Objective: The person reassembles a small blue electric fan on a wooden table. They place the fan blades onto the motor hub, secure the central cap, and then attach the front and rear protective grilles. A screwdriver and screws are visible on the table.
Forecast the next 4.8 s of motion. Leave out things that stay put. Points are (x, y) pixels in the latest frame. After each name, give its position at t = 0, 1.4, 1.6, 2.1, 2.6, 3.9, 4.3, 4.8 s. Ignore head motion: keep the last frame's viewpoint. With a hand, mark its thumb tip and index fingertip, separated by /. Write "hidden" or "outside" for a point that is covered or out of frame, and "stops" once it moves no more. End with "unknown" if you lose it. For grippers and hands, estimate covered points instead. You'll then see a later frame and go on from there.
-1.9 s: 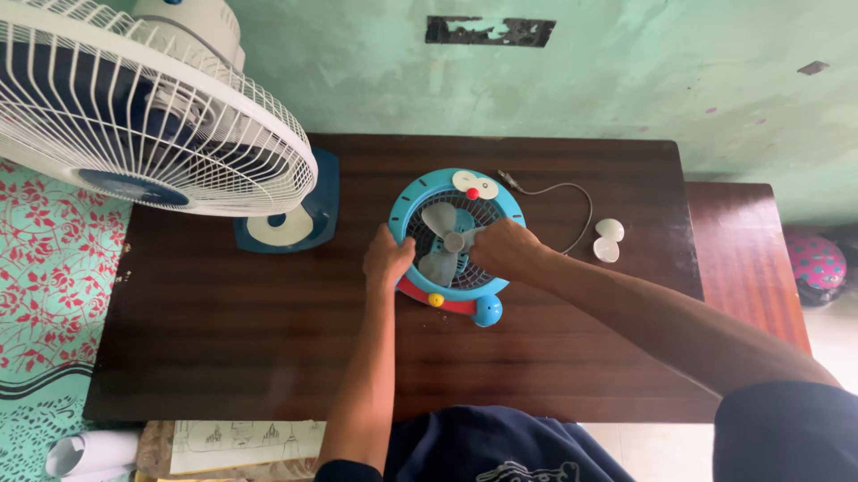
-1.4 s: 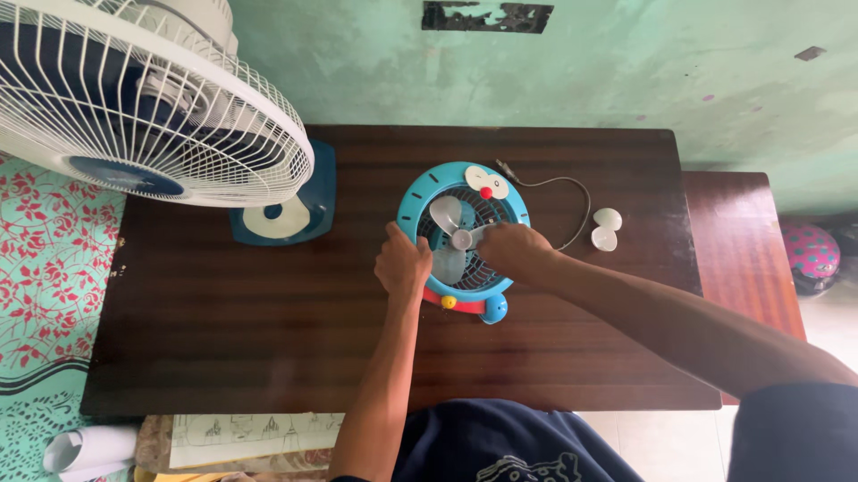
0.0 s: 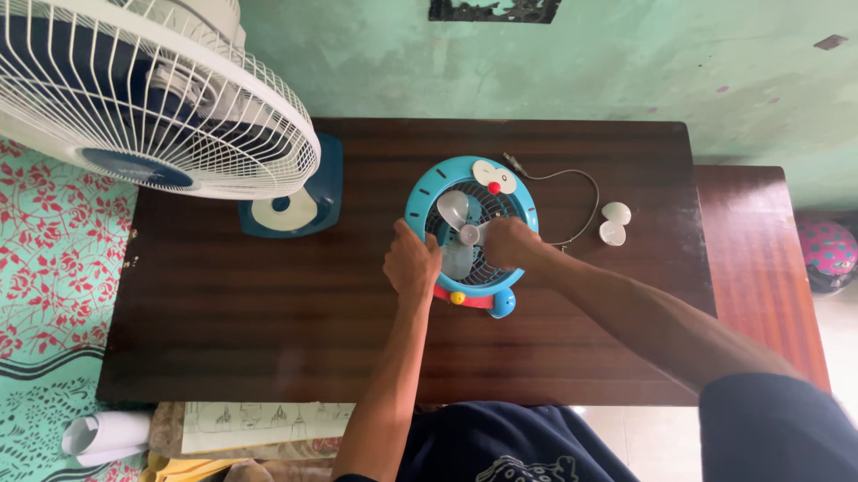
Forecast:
small blue cartoon-cat electric fan: (471, 232) (458, 225) (458, 225) (458, 225) (458, 225) (459, 228) (458, 226) (456, 241)
screwdriver with red and black handle: hidden (607, 208) (591, 211) (598, 210) (566, 143) (450, 199) (455, 191) (434, 211)
left hand: (429, 234)/(407, 229) (479, 241)/(459, 216) (478, 241)/(463, 211) (484, 246)/(461, 211) (506, 170)/(511, 188) (441, 206)/(443, 211) (451, 209)/(445, 208) (450, 214)/(442, 213)
right hand: (496, 257)/(499, 256) (562, 251)/(563, 243) (563, 250)/(561, 247) (575, 236)/(569, 236) (500, 225)/(501, 221) (515, 200)/(518, 189) (512, 199)/(514, 190) (483, 214)/(472, 195)

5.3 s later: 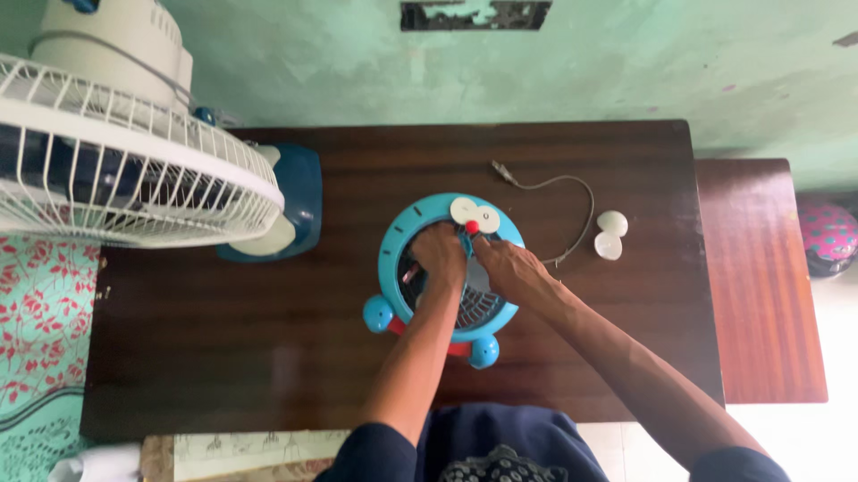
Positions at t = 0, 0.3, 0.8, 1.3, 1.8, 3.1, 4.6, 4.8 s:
small blue cartoon-cat electric fan: (449, 272) (450, 275) (449, 278) (455, 282) (464, 286) stops
screwdriver with red and black handle: (412, 272) (414, 291) (390, 308) (351, 335) stops
left hand: (452, 234)/(451, 238) (445, 244)/(447, 251) (420, 236)/(403, 220) (407, 271)/(383, 246) (416, 274)/(393, 242) stops
right hand: (492, 265)/(484, 248) (492, 276)/(483, 257) (479, 270)/(468, 260) (459, 271)/(454, 261) (462, 273)/(461, 265) (459, 256)/(455, 251) stops

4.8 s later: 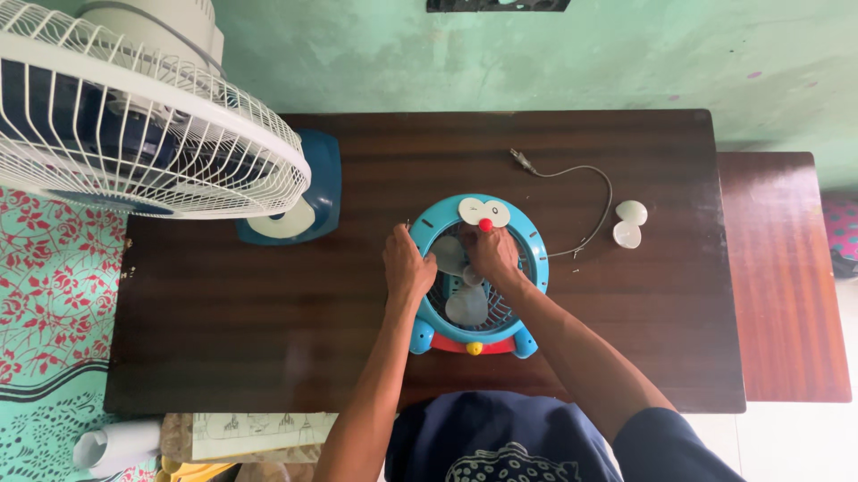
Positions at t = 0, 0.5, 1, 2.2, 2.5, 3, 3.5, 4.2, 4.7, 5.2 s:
small blue cartoon-cat electric fan: (477, 272) (476, 271) (474, 270) (473, 266) (477, 266) (473, 272) (472, 249) (477, 253) (485, 256) (488, 259)
left hand: (427, 255)/(405, 227) (426, 255)/(404, 226) (423, 253)/(402, 228) (427, 244)/(398, 227) (449, 246)/(405, 217) (419, 261)/(396, 238) (425, 246)/(395, 218) (438, 246)/(411, 218) (449, 250)/(427, 219) (450, 253)/(422, 223)
right hand: (468, 240)/(465, 236) (469, 237)/(468, 236) (465, 259)/(458, 242) (468, 261)/(473, 262) (462, 278)/(469, 262) (469, 302)/(464, 267) (452, 271)/(455, 235) (453, 268)/(457, 229) (455, 263)/(460, 227) (462, 267)/(467, 232)

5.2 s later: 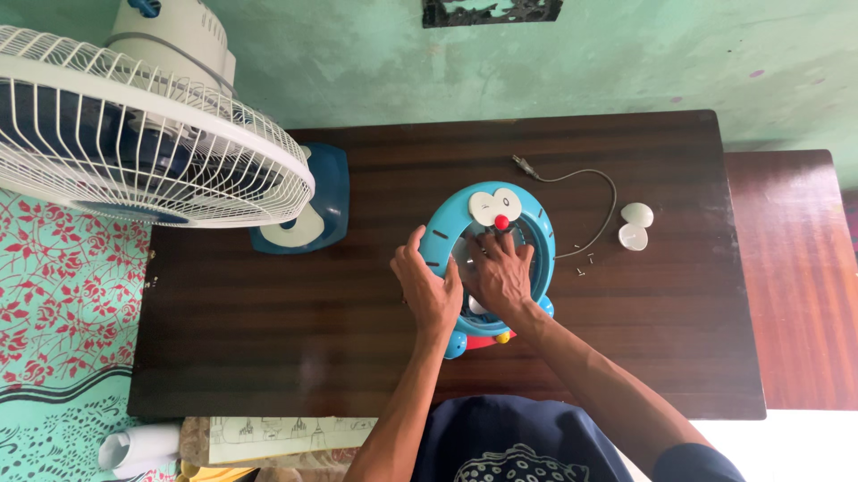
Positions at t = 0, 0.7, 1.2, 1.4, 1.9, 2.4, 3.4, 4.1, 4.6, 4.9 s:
small blue cartoon-cat electric fan: (488, 262) (489, 261) (499, 261) (497, 260) (475, 248) (468, 242) (467, 245) (456, 243) (456, 243) (461, 250)
left hand: (450, 256)/(421, 227) (451, 255)/(426, 227) (463, 254)/(440, 223) (460, 246)/(431, 213) (433, 233)/(399, 199) (425, 230)/(388, 197) (423, 232)/(385, 204) (386, 179)/(410, 169) (428, 217)/(426, 205) (422, 233)/(402, 207)
right hand: (464, 271)/(468, 236) (466, 274)/(472, 244) (474, 271)/(488, 237) (471, 274)/(477, 232) (449, 260)/(456, 234) (442, 256)/(449, 224) (440, 255)/(451, 224) (460, 234)/(447, 205) (510, 222)/(497, 210) (497, 230)/(471, 213)

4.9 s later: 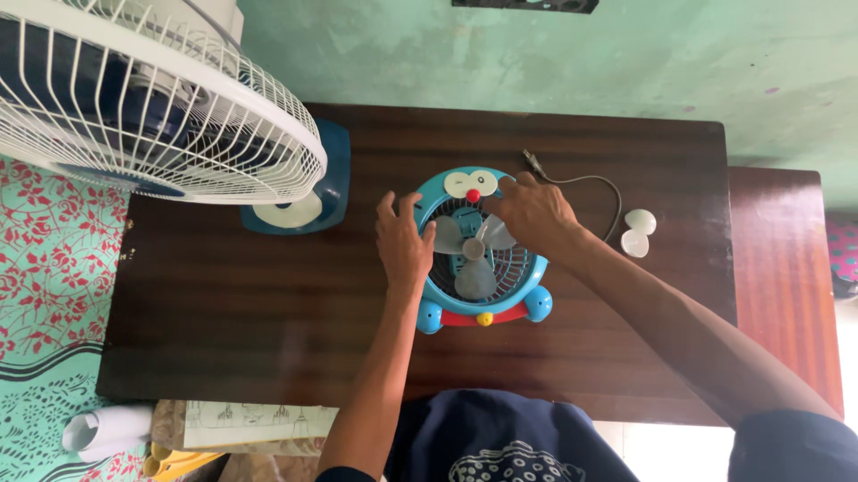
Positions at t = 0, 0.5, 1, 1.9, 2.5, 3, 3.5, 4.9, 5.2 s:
left hand: (434, 223)/(416, 195) (443, 222)/(414, 191) (442, 220)/(415, 191) (439, 219)/(420, 190) (439, 221)/(421, 190) (439, 219)/(421, 190) (443, 216)/(428, 183) stops
right hand: (515, 225)/(489, 206) (505, 216)/(490, 211) (506, 216)/(488, 208) (479, 210)/(473, 191) (475, 203)/(482, 186) (470, 206)/(481, 192) (476, 214)/(495, 205) (498, 214)/(500, 210) (490, 210)/(482, 196)

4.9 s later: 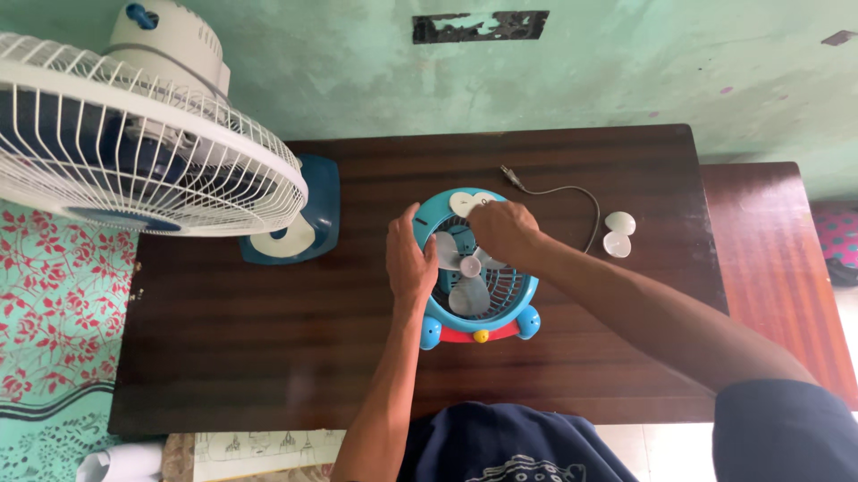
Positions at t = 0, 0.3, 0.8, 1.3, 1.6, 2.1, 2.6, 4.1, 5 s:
screwdriver with red and black handle: hidden hidden hidden hidden hidden (564, 204) (572, 248) (367, 282) (420, 229)
left hand: (433, 236)/(414, 205) (435, 236)/(414, 205) (432, 239)/(411, 208) (429, 237)/(408, 208) (428, 237)/(408, 207) (436, 225)/(421, 203) (542, 241)/(544, 223) (420, 227)/(389, 216) (455, 239)/(430, 228)
right hand: (483, 229)/(484, 225) (473, 225)/(464, 213) (471, 231)/(465, 220) (469, 227)/(460, 222) (465, 229)/(469, 230) (568, 216)/(566, 219) (573, 257)/(570, 256) (485, 237)/(473, 231) (492, 245)/(483, 241)

